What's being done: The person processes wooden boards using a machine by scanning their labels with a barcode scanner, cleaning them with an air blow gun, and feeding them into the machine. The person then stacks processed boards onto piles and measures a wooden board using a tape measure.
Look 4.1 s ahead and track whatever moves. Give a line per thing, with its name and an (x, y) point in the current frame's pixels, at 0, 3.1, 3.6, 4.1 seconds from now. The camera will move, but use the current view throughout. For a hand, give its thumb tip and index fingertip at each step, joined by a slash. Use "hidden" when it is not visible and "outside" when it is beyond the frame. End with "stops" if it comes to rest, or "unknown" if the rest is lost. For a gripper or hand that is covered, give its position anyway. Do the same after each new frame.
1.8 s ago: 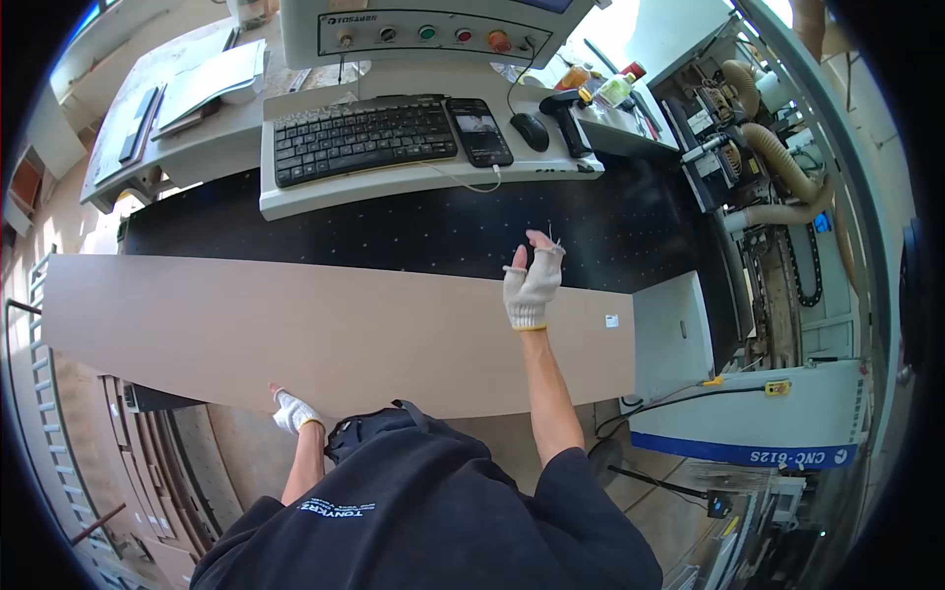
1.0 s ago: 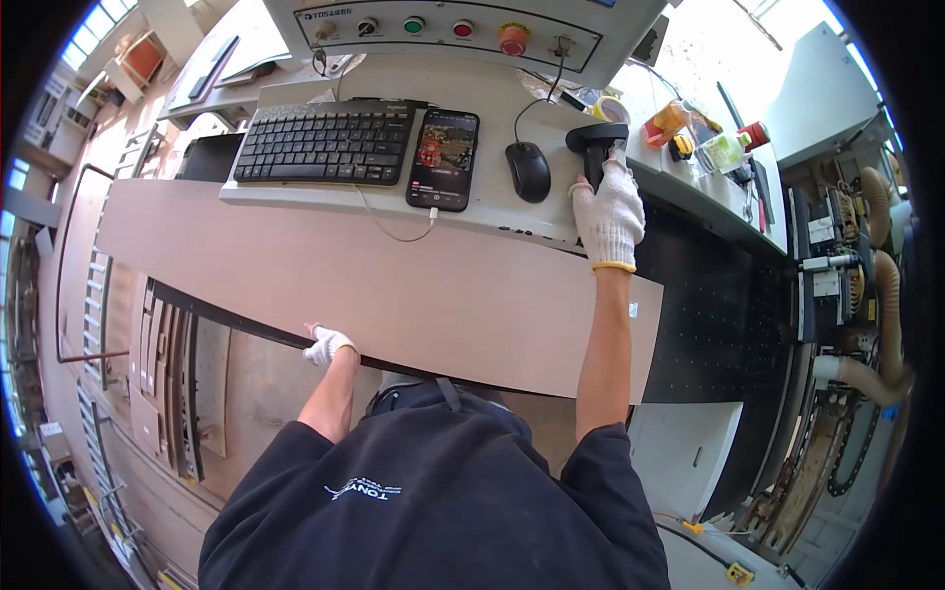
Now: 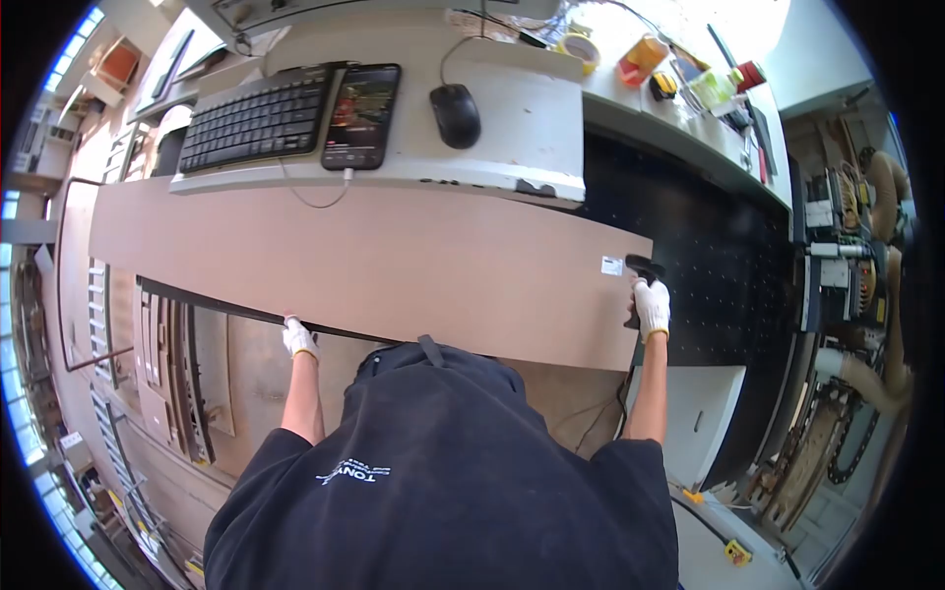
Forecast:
long wooden board: (362, 268) hidden hidden (317, 256)
black barcode scanner: (642, 280) (520, 97) stops

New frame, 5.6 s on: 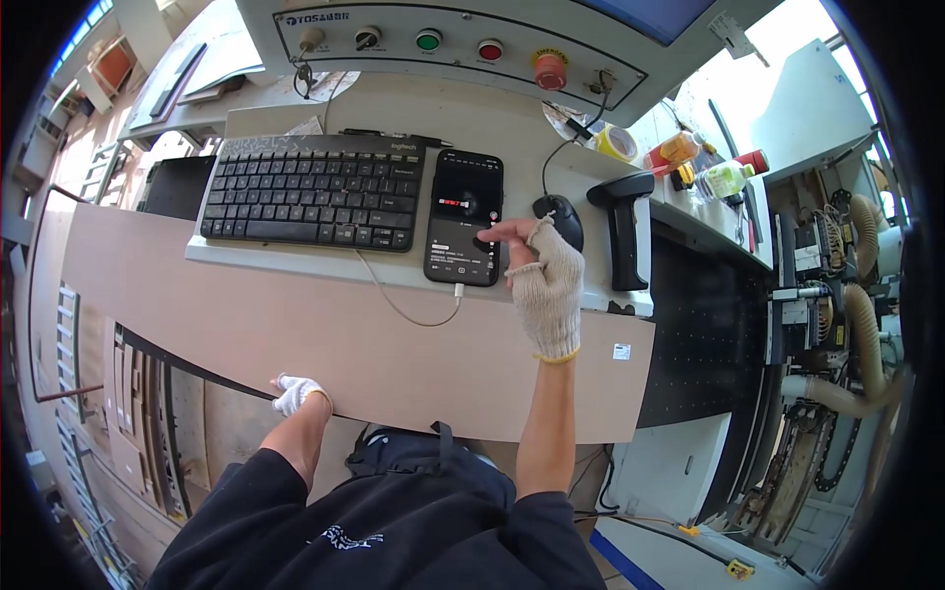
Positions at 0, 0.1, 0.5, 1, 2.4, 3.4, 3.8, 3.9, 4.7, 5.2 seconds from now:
long wooden board: (337, 342) hidden hidden hidden (337, 341) (329, 342) (331, 341) (330, 341) (340, 349) (375, 354)
right hand: (518, 240)/(503, 231) (516, 242)/(501, 233) (516, 244)/(498, 238) (522, 240)/(504, 239) (524, 242)/(504, 230) (525, 237)/(502, 236) (540, 236)/(520, 233) (547, 239)/(529, 233) (551, 444)/(527, 454) (591, 438)/(574, 439)

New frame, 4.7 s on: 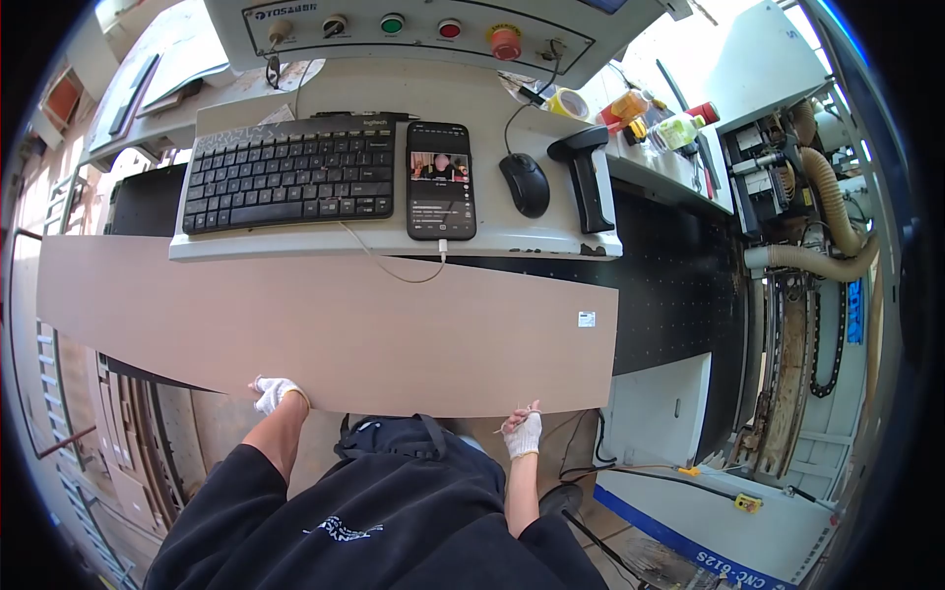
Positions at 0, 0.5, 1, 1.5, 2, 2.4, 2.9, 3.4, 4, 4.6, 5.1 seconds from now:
long wooden board: (325, 333) (360, 332) (499, 347) (592, 342) (647, 323) (686, 348) (688, 353) (691, 358) (657, 350) (619, 334) (617, 331)
yellow air blow gun: (690, 472) (690, 472) (690, 472) (690, 472) (690, 472) (690, 472) (690, 472) (709, 466) (711, 404) (757, 336) (769, 312)
left hand: (249, 381)/(264, 400) (269, 375)/(257, 390) (528, 371)/(530, 342) (596, 363)/(609, 336) (645, 343)/(656, 322) (686, 357)/(691, 338) unknown
right hand: (542, 398)/(521, 410) (579, 388)/(563, 391) (593, 386)/(579, 393) (644, 383)/(632, 393) (755, 410)/(749, 415) (800, 447)/(794, 449) (694, 465)/(687, 473) (714, 457)/(707, 458) (712, 400)/(706, 412) (753, 339)/(754, 343) (764, 314)/(764, 326)

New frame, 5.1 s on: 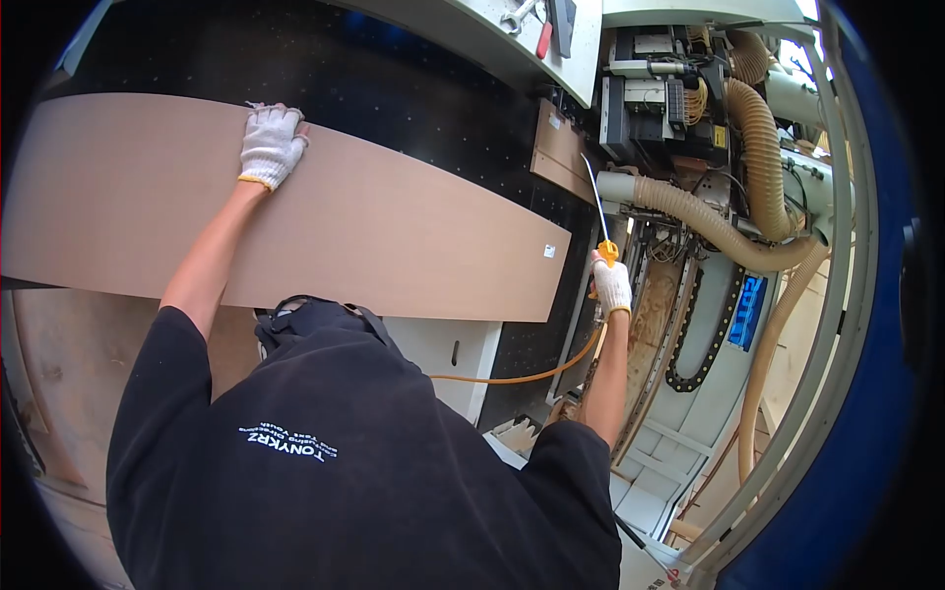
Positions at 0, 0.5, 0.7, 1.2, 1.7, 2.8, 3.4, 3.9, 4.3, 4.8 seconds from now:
long wooden board: (263, 206) (244, 212) (210, 202) (205, 205) (207, 208) (182, 215) (177, 207) (284, 224) (292, 221) (271, 223)
yellow air blow gun: (607, 254) (613, 293) (576, 283) (485, 281) (480, 318) (475, 314) (437, 335) (619, 363) (623, 366) (592, 335)
left hand: (304, 126)/(296, 116) (305, 127)/(298, 116) (302, 129)/(295, 117) (296, 135)/(296, 112) (296, 136)/(296, 112) (223, 142)/(270, 133) (227, 145)/(269, 134) (241, 148)/(284, 140) stops
right hand: (594, 252)/(592, 274) (600, 292)/(602, 310) (566, 282)/(569, 305) (470, 290)/(487, 310) (463, 336)/(481, 336) (461, 327)/(478, 327) (425, 342)/(443, 334) (608, 361)/(613, 378) (613, 362)/(607, 382) (576, 335)/(571, 356)

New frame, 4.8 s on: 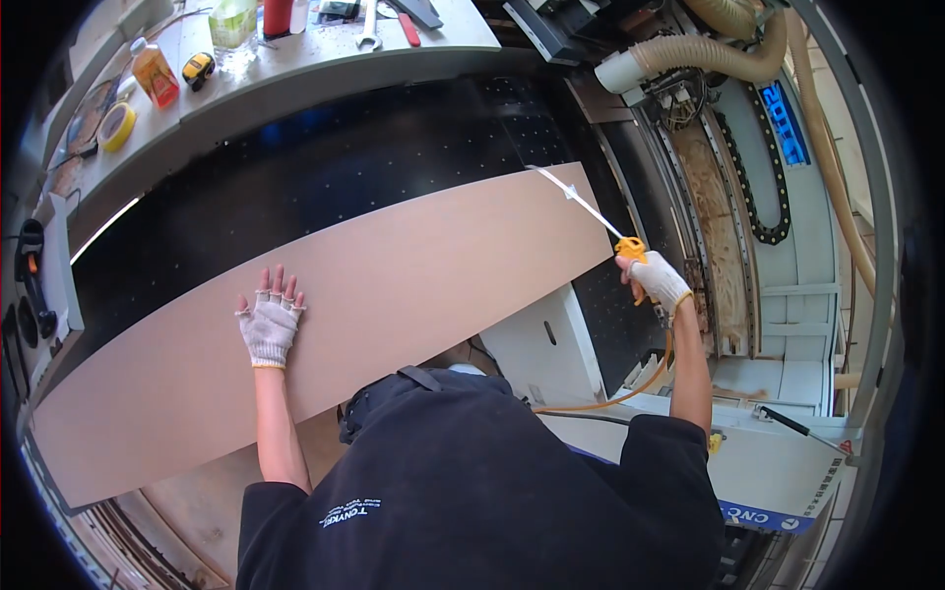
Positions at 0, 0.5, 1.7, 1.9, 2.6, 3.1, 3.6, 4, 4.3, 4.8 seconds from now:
long wooden board: (317, 324) (321, 318) (376, 293) (376, 293) (306, 267) (256, 297) (287, 207) (279, 155) (277, 134) (247, 117)
yellow air blow gun: (631, 251) (643, 196) (619, 399) (619, 389) (619, 389) hidden hidden hidden hidden hidden
small grooved wooden board: (540, 97) (540, 97) (471, 124) (465, 160) (371, 268) (313, 279) (282, 214) (265, 158) (259, 136) (237, 115)
left hand: (240, 293)/(267, 266) (254, 283)/(279, 265) (466, 164)/(454, 151) (451, 202)/(441, 190) (357, 339)/(350, 309) (303, 341)/(268, 334) (230, 269)/(211, 295) (210, 200)/(187, 218) (202, 177)/(178, 192) (175, 156)/(149, 177)
right hand: (618, 260)/(628, 282) (633, 200)/(645, 213) (617, 392)/(610, 399) (598, 389)/(586, 395) (531, 239)/(537, 260) (500, 219)/(514, 210) (455, 137)/(478, 132) (441, 103)/(463, 99) (435, 92)/(455, 89) (432, 74)/(457, 74)

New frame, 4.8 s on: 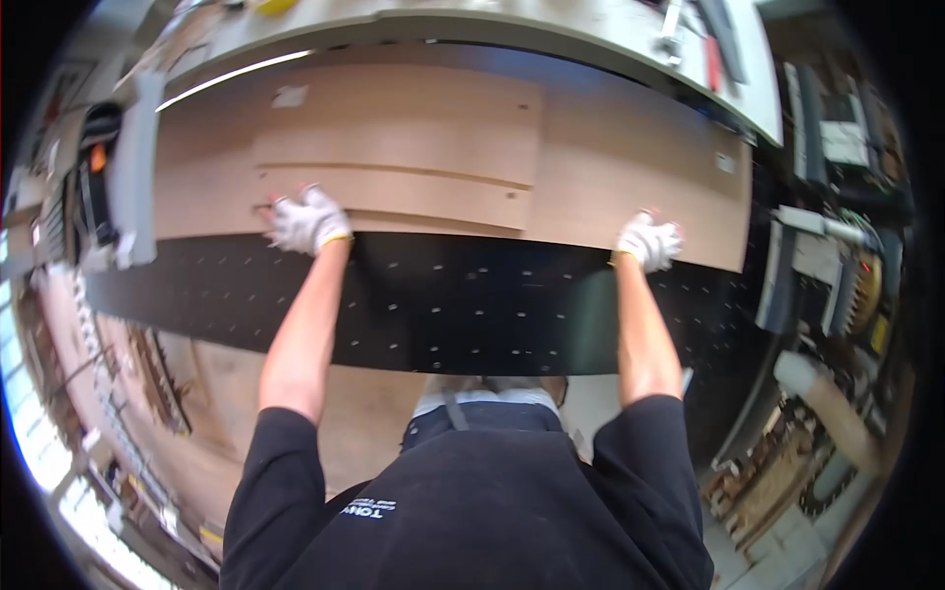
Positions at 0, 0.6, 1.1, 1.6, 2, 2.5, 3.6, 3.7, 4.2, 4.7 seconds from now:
long wooden board: (413, 147) (391, 158) (393, 178) (443, 162) (466, 150) (376, 160) (96, 366) (96, 366) hidden hidden
small grooved wooden board: (399, 147) (409, 153) (407, 182) (404, 161) (407, 149) (377, 154) (205, 428) (199, 439) (201, 487) (233, 533)
left hand: (306, 185)/(270, 196) (310, 189)/(277, 197) (307, 192)/(281, 198) (302, 194)/(279, 201) (304, 193)/(279, 198) (387, 227)/(362, 176) (207, 466)/(226, 461) (206, 468)/(224, 463) (227, 523)/(234, 515) (264, 555)/(266, 547)
right hand: (650, 210)/(674, 225) (651, 206)/(676, 218) (649, 211)/(676, 223) (643, 208)/(669, 217) (647, 209)/(670, 216) (641, 205)/(663, 211) (183, 378)/(184, 356) (169, 404)/(174, 384) (166, 457)/(171, 442) (206, 521)/(203, 507)

